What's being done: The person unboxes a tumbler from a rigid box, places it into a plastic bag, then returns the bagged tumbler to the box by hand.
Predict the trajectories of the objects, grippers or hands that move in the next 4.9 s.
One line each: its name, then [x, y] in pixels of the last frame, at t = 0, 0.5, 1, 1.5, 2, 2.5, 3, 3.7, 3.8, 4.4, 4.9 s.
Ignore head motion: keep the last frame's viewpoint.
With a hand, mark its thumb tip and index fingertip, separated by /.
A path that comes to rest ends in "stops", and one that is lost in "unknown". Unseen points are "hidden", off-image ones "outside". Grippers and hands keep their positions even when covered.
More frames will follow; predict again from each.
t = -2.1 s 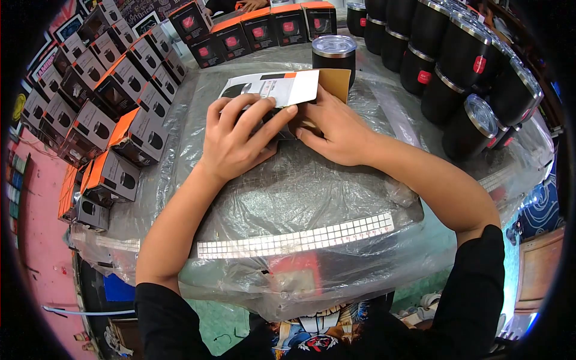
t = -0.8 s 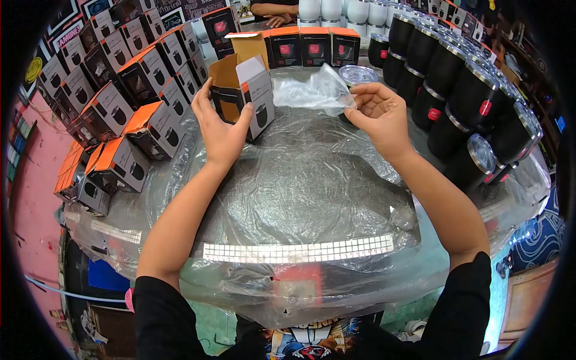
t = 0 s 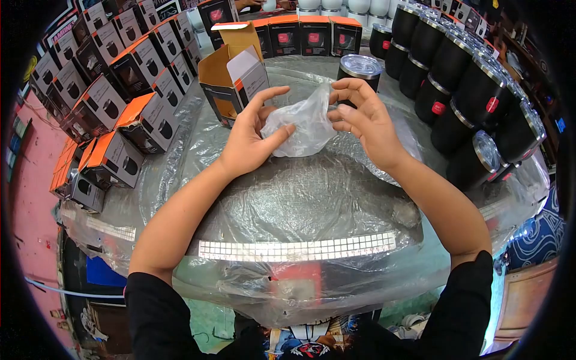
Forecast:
clear plastic bag: [301, 126] [309, 134] [316, 134] [327, 122] [319, 122] [313, 133] [312, 128] [311, 124] [309, 123] [300, 125] [294, 137]
black tumbler with red sticker: [359, 76] [359, 76] [359, 76] [359, 76] [359, 76] [359, 76] [359, 76] [371, 74] [380, 77] [346, 99] [325, 123]
left hand: [292, 133]/[289, 91] [292, 131]/[291, 105] [276, 111]/[283, 100] [277, 109]/[283, 92] [276, 110]/[276, 92] [316, 172]/[305, 85] [310, 161]/[288, 81] [310, 160]/[290, 82] [309, 159]/[292, 84] [313, 166]/[297, 87] [314, 161]/[303, 94]
right hand: [334, 110]/[333, 87] [332, 126]/[319, 126] [317, 172]/[307, 122] [325, 162]/[314, 108] [335, 139]/[319, 112] [331, 156]/[307, 125] [361, 63]/[354, 66] [374, 76]/[379, 42] [390, 66]/[388, 37] [353, 99]/[357, 58] [329, 128]/[340, 86]

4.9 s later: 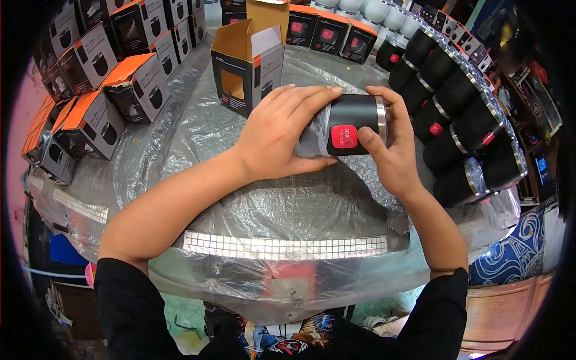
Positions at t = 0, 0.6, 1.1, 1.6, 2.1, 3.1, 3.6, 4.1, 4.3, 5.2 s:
clear plastic bag: [314, 131] [330, 148] [333, 144] [335, 138] [353, 140] [342, 133] [335, 134] [342, 137] [339, 139] [335, 137]
black tumbler with red sticker: [351, 124] [345, 140] [345, 139] [341, 135] [356, 131] [342, 132] [330, 130] [335, 134] [333, 142] [329, 147]
left hand: [326, 159]/[337, 90] [338, 169]/[365, 108] [333, 161]/[361, 98] [337, 159]/[369, 103] [341, 152]/[326, 68] [347, 168]/[346, 85] [341, 163]/[334, 85] [342, 162]/[329, 100] [334, 142]/[331, 106] [318, 82]/[314, 71]
right hand: [354, 130]/[369, 91] [344, 146]/[360, 106] [345, 148]/[361, 105] [339, 158]/[354, 105] [381, 136]/[383, 83] [355, 149]/[358, 98] [359, 144]/[362, 134] [383, 121]/[390, 108] [397, 121]/[398, 100] [381, 127]/[384, 125]

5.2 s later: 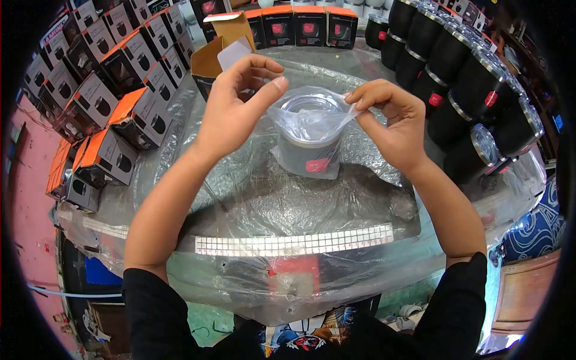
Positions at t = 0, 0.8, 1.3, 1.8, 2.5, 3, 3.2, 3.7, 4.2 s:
black and orange cardboard box: [221, 68] [221, 68] [221, 68] [221, 68] [221, 68] [221, 68] [221, 68] [233, 79] [263, 92]
clear plastic bag: [309, 131] [310, 135] [312, 141] [310, 149] [312, 150] [314, 152] [309, 149] [307, 149] [338, 89]
black tumbler with red sticker: [309, 134] [309, 134] [309, 134] [309, 134] [309, 134] [316, 147] [312, 144] [310, 143] [348, 83]
left hand: [278, 83]/[278, 73] [262, 136]/[262, 121] [306, 129]/[302, 121] [304, 113]/[297, 108] [302, 113]/[302, 96] [297, 110]/[274, 68] [274, 108]/[254, 66] [210, 52]/[208, 42] [221, 53]/[215, 49]
right hand: [358, 110]/[357, 108] [346, 123]/[343, 110] [334, 121]/[326, 114] [328, 122]/[311, 105] [329, 127]/[307, 94] [324, 132]/[299, 112] [319, 138]/[295, 123] [314, 160]/[292, 130] [382, 59]/[351, 33]

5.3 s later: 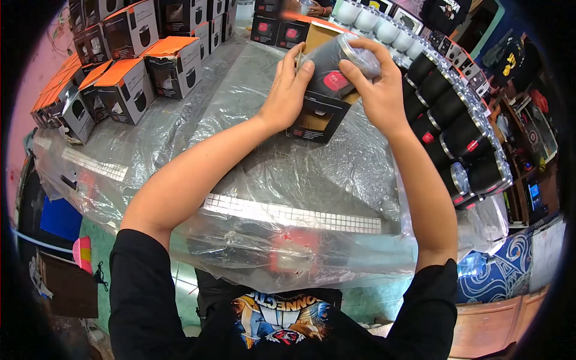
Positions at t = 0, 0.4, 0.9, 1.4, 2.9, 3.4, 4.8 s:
black and orange cardboard box: [319, 101] [322, 105] [323, 107] [320, 109] [320, 111] [323, 106] [330, 105]
clear plastic bag: [337, 68] [335, 79] [326, 97] hidden hidden hidden hidden
black tumbler with red sticker: [337, 70] [336, 84] [325, 114] [323, 120] [322, 123] [323, 120] [329, 117]
left hand: [309, 62]/[301, 45] [313, 66]/[312, 46] [316, 79]/[311, 54] [321, 99]/[319, 75] [322, 101]/[311, 66] [324, 104]/[312, 63] [340, 124]/[316, 61]
right hand: [341, 65]/[350, 48] [324, 93]/[326, 70] [342, 92]/[333, 83] [351, 80]/[363, 49] [346, 92]/[347, 85] [348, 97]/[349, 89] [338, 110]/[333, 92]

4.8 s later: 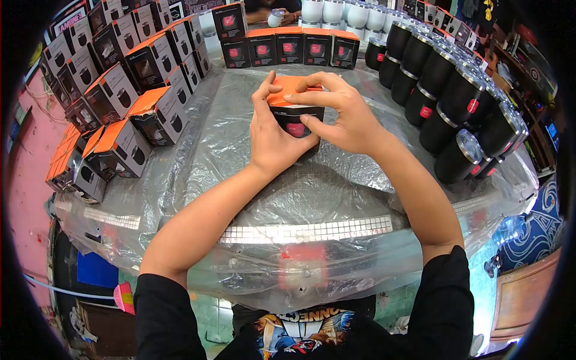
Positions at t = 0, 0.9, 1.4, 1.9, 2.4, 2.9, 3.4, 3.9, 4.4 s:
black and orange cardboard box: [295, 115] [296, 112] [276, 21] [257, 15] [257, 16] stops
black tumbler with red sticker: [295, 129] [296, 126] [271, 25] [255, 19] stops
left hand: [318, 129]/[270, 76] [305, 132]/[269, 69] [265, 120]/[245, 86] [257, 114]/[243, 91] [256, 114]/[244, 92] [257, 113]/[244, 92] [260, 118]/[251, 94] [267, 126]/[263, 100] [286, 152]/[295, 125]
right hand: [307, 117]/[294, 101] [309, 119]/[313, 69] [280, 21]/outside [262, 12]/outside [268, 15]/[273, 4] [266, 17]/[272, 6] [282, 23]/[298, 1] [446, 42]/[456, 36] [477, 91]/[483, 82]

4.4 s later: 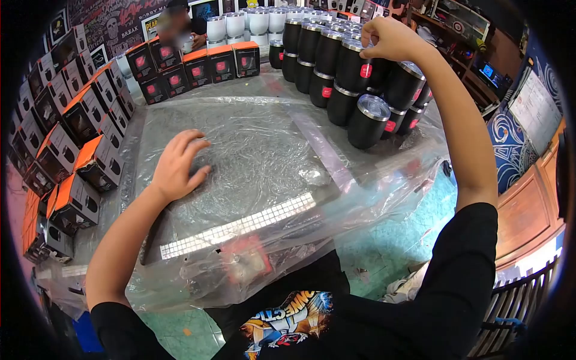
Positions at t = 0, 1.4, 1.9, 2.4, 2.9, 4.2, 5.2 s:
black tumbler with red sticker: [355, 66] [182, 126] [189, 133] [186, 134] stops
left hand: [202, 166]/[203, 140] [194, 128]/[167, 115] [181, 127]/[173, 115] [181, 130]/[167, 115] [175, 129]/[170, 120] [183, 131]/[173, 121] [183, 132]/[172, 120]
right hand: [365, 55]/[371, 45] [180, 111]/[186, 90] [200, 132]/[203, 98] [199, 153]/[196, 108] [197, 151]/[188, 126] [200, 152]/[195, 120] [199, 152]/[196, 124]

